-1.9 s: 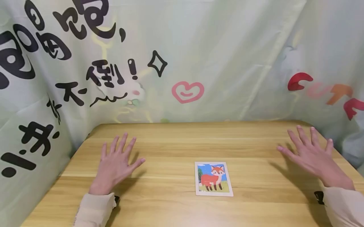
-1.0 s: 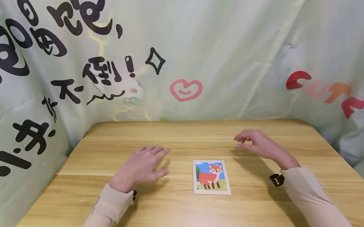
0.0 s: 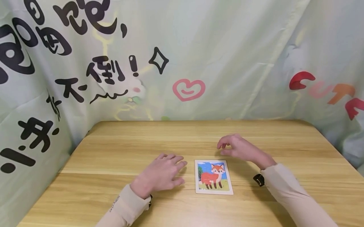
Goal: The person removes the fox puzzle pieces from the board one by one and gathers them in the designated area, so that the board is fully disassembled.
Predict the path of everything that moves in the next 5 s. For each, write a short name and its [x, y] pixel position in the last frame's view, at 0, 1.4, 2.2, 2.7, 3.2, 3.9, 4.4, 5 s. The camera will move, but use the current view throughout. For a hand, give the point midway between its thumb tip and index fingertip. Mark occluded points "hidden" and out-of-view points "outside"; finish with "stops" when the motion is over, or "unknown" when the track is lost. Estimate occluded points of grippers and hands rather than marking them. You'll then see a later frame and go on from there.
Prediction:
left hand: [189, 173] [204, 201] [206, 201] [206, 206] [206, 206] [206, 205] [205, 207] [218, 202]
right hand: [223, 153] [206, 164] [207, 167] [205, 168] [205, 169] [208, 169] [205, 166] [207, 165]

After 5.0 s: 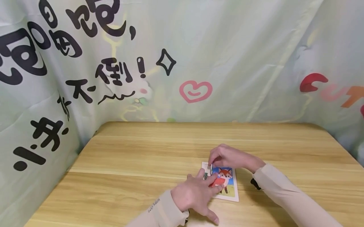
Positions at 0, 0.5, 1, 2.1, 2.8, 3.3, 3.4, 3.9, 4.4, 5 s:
wooden fox puzzle board: [221, 182] [221, 180] [221, 180] [221, 178] [219, 174] stops
sky and treetop puzzle piece: [210, 169] [208, 169] [208, 168] [203, 159] [245, 155] stops
sky and fox ear puzzle piece: [218, 171] [218, 171] [218, 171] [218, 171] [218, 171] [218, 171] [218, 171] [218, 171] [218, 171] [211, 161]
left hand: [224, 206] [228, 205] [227, 207] [229, 205] [219, 185] [217, 184] [217, 184] [218, 183] [218, 183] [215, 185]
right hand: [214, 168] [210, 167] [211, 165] [210, 159] [244, 152] [245, 152] [244, 152] [239, 151] [221, 160] [219, 163]

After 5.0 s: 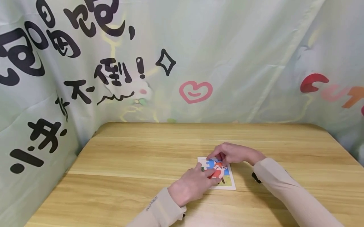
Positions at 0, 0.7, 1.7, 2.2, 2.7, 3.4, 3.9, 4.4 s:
sky and fox ear puzzle piece: [213, 163] [211, 164] [211, 163] [221, 155] [240, 153] [257, 156] [260, 157] [261, 157]
right hand: [219, 163] [219, 163] [215, 161] [227, 152] [243, 150] [260, 152] [262, 154] [263, 154]

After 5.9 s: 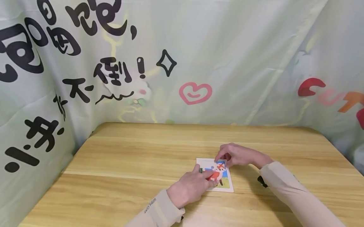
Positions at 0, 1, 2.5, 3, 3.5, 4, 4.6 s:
fox face puzzle piece: [221, 165] [221, 165] [229, 161] [241, 158] [258, 157] [269, 159] [277, 161]
right hand: [223, 166] [222, 166] [231, 158] [244, 154] [261, 153] [272, 154] [278, 158]

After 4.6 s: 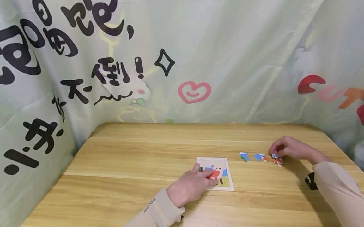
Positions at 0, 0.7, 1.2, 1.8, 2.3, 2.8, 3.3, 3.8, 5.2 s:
tree and fox back puzzle piece: [203, 170] [203, 170] [203, 170] [203, 170] [203, 170] [203, 170] [207, 170] [207, 169] [236, 162]
left hand: [213, 186] [213, 187] [212, 187] [218, 197] stops
right hand: [278, 156] [276, 155] [260, 149] [237, 152] [221, 161] [211, 169] [213, 170] [213, 167] [240, 160]

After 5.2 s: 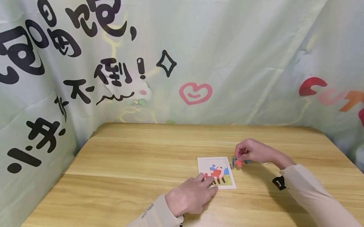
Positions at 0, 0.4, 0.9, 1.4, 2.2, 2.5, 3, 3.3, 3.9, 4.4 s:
tree and fox back puzzle piece: [237, 163] [243, 165] [249, 169] [249, 168] [248, 170] stops
right hand: [241, 161] [248, 163] [253, 167] [254, 167] [252, 167] [244, 163] [222, 167] [219, 169] stops

